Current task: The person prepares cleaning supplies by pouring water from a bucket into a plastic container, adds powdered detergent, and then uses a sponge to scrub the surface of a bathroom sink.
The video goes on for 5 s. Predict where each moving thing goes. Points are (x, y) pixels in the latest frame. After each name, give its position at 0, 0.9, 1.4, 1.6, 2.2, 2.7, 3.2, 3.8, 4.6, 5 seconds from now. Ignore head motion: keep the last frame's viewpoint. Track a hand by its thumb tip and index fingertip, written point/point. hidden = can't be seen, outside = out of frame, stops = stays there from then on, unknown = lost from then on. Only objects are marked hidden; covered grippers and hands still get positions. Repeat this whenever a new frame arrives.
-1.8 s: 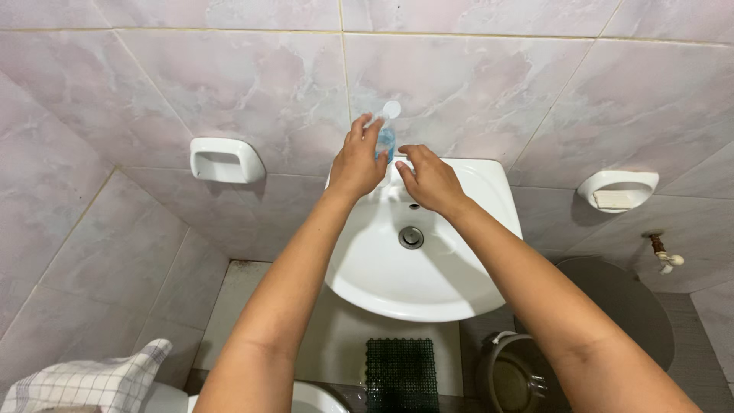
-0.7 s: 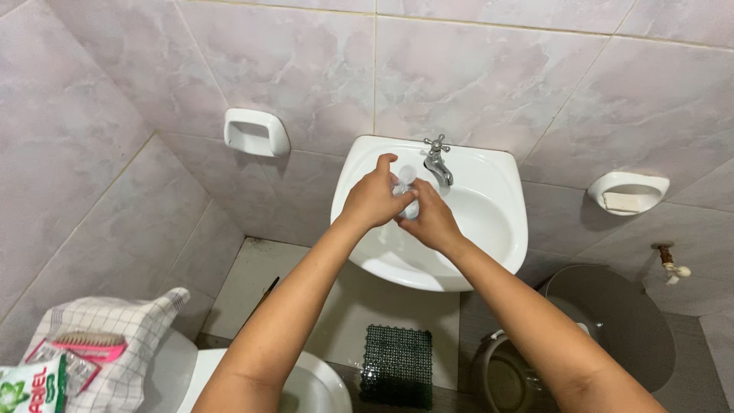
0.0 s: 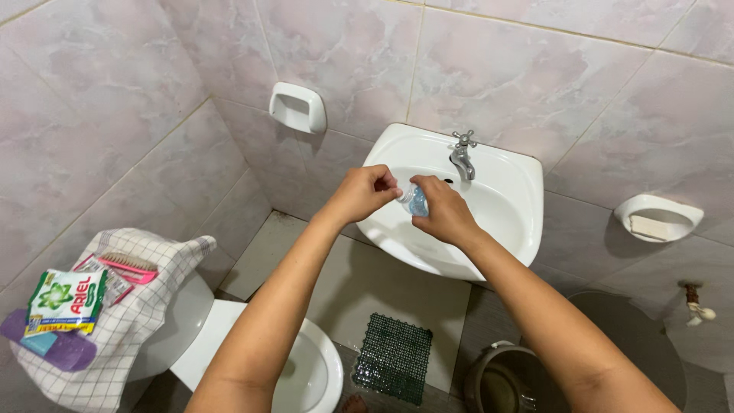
clear plastic bottle with blue label: (417, 201) (417, 186) (356, 182) (341, 181) (235, 195) (170, 227) (141, 273) (110, 276) (130, 285) (122, 286)
left hand: (398, 193)/(390, 189) (361, 190)/(354, 200) (334, 178)/(325, 174) (321, 181)/(312, 182) (216, 191)/(200, 176) (151, 221)/(130, 205) (111, 250)/(82, 243) (168, 277)/(126, 265) (187, 297)/(135, 267) (165, 301)/(122, 269)
right hand: (417, 218)/(414, 181) (383, 204)/(367, 176) (352, 196)/(334, 168) (340, 198)/(319, 168) (226, 214)/(210, 172) (162, 246)/(136, 202) (155, 255)/(122, 221) (171, 255)/(145, 223) (169, 254)/(144, 222) (176, 252)/(152, 220)

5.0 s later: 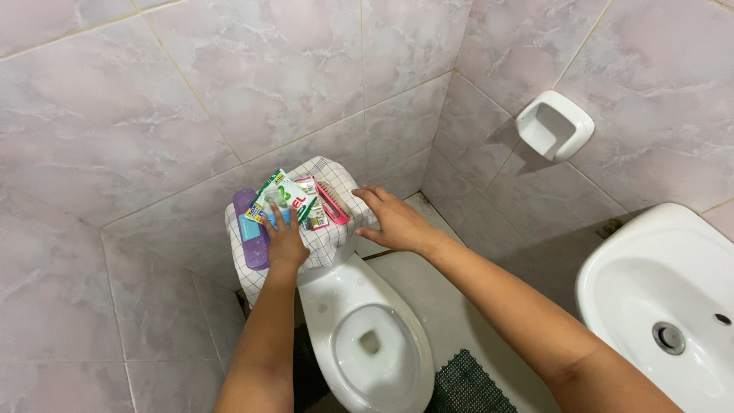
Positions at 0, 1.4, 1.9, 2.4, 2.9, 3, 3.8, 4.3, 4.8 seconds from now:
clear plastic bottle with blue label: (279, 215) (280, 204) (261, 210) (260, 209) (260, 218) (260, 218) (260, 218) (260, 218) hidden
Ariel detergent sachet: (284, 197) (284, 197) (284, 197) (284, 197) (300, 194) (295, 190) (298, 211) stops
left hand: (307, 251)/(290, 203) (309, 213)/(250, 199) (284, 215)/(238, 202) (263, 213)/(227, 227) (312, 198)/(280, 191) (346, 199)/(321, 181) (555, 248)/(535, 210) (672, 312)/(646, 265) outside
right hand: (360, 234)/(355, 191) (370, 240)/(367, 199) (369, 239)/(367, 199) (371, 241)/(369, 202) (382, 237)/(384, 196) (392, 234)/(395, 195) (561, 276)/(584, 232) (714, 325)/(719, 298) outside

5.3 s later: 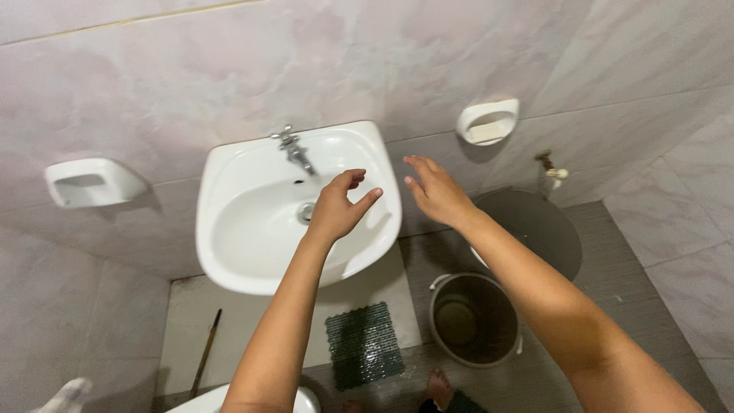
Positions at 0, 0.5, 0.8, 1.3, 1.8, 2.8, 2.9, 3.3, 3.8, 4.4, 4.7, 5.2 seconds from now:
left hand: (380, 192)/(361, 173) (447, 170)/(430, 154) (461, 174)/(445, 156) (459, 207)/(448, 186) (462, 221)/(453, 198) (558, 184)/(538, 165) (562, 184)/(541, 165) (552, 184)/(530, 165) (519, 202)/(501, 186) (503, 226)/(487, 217) (484, 232)/(471, 224) (469, 236)/(457, 228)
right hand: (408, 180)/(407, 158) (472, 162)/(471, 142) (485, 166)/(484, 146) (478, 200)/(481, 182) (491, 208)/(497, 190) (558, 172)/(553, 153) (565, 171)/(561, 152) (562, 173)/(557, 156) (525, 199)/(527, 185) (503, 241)/(506, 230) (491, 249)/(497, 242) (480, 253)/(488, 246)

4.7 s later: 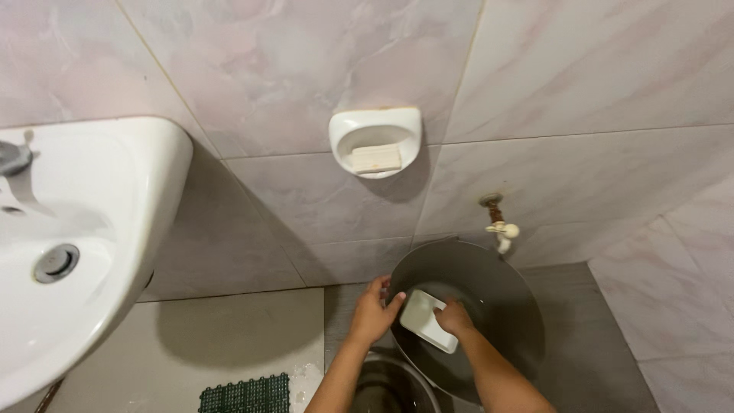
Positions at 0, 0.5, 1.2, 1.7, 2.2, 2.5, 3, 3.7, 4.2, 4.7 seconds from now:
white plastic tub with blue and pink pattern: (428, 321) (428, 321) (428, 321) (442, 322) (449, 308) (427, 320) (430, 323) (348, 292) outside outside
left hand: (402, 295)/(390, 276) (397, 289)/(384, 273) (399, 276)/(391, 259) (403, 277)/(396, 261) (410, 280)/(404, 265) (411, 282)/(404, 267) (410, 286)/(403, 271) (304, 250)/(289, 231) (114, 193)/(138, 180) outside/(25, 157)
right hand: (435, 309)/(448, 298) (428, 307)/(442, 297) (429, 318)/(441, 305) (459, 330)/(476, 323) (476, 328)/(482, 322) (449, 326)/(448, 318) (453, 325)/(453, 325) (419, 279)/(425, 273) (261, 223)/(275, 194) (110, 225)/(148, 202)

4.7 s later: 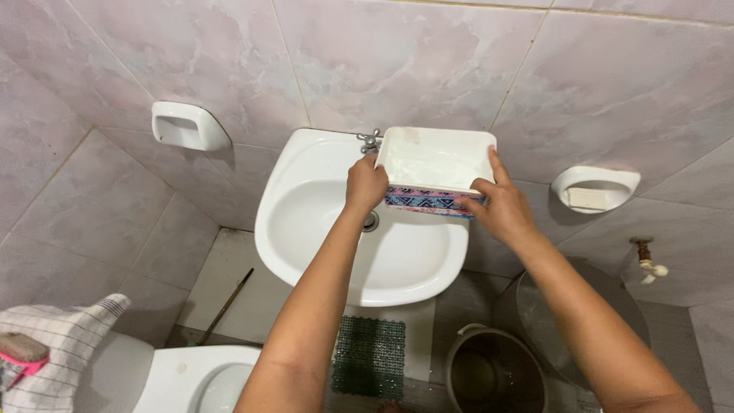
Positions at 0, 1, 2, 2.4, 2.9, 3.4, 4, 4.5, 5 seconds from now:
white plastic tub with blue and pink pattern: (436, 171) (417, 111) (412, 205) (425, 246) (377, 231) (362, 211) (344, 223) stops
Ariel detergent sachet: hidden hidden (2, 396) (2, 396) (2, 396) (2, 396) (2, 396) outside (12, 382)
left hand: (379, 166)/(380, 157) (358, 150)/(358, 146) (344, 225)/(343, 222) (357, 232)/(357, 234) (296, 240)/(300, 236) (167, 279)/(168, 275) (79, 343)/(68, 345) (90, 340)/(67, 347) (103, 341)/(95, 338)
right hand: (457, 203)/(472, 194) (442, 112)/(456, 96) (449, 219)/(459, 203) (471, 250)/(488, 239) (410, 247)/(425, 242) (394, 227)/(407, 227) (396, 221)/(402, 207) (180, 275)/(173, 261) (107, 320)/(104, 308)

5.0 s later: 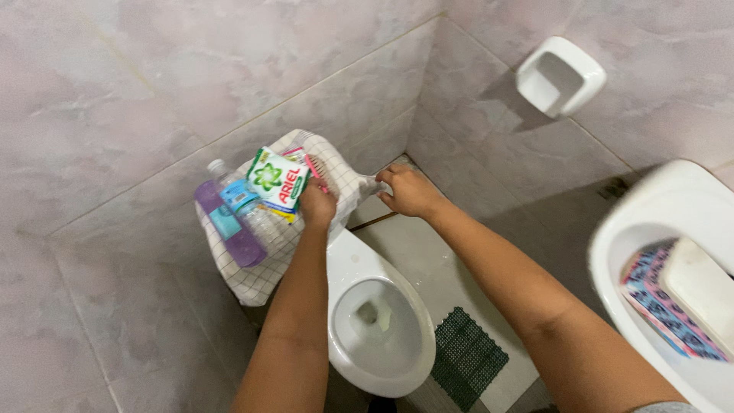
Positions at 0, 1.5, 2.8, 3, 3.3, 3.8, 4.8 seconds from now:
Ariel detergent sachet: (278, 181) (302, 175) (560, 187) (685, 251) outside outside outside
pink scrub brush: (318, 172) (353, 166) (671, 206) outside outside outside (687, 310)
left hand: (328, 194)/(324, 186) (274, 171)/(272, 161) (522, 169)/(529, 157) (625, 225)/(640, 221) outside outside outside
right hand: (380, 196)/(379, 181) (356, 155)/(348, 159) (644, 202)/(648, 195) (727, 267)/(704, 237) outside outside (672, 321)/(687, 299)

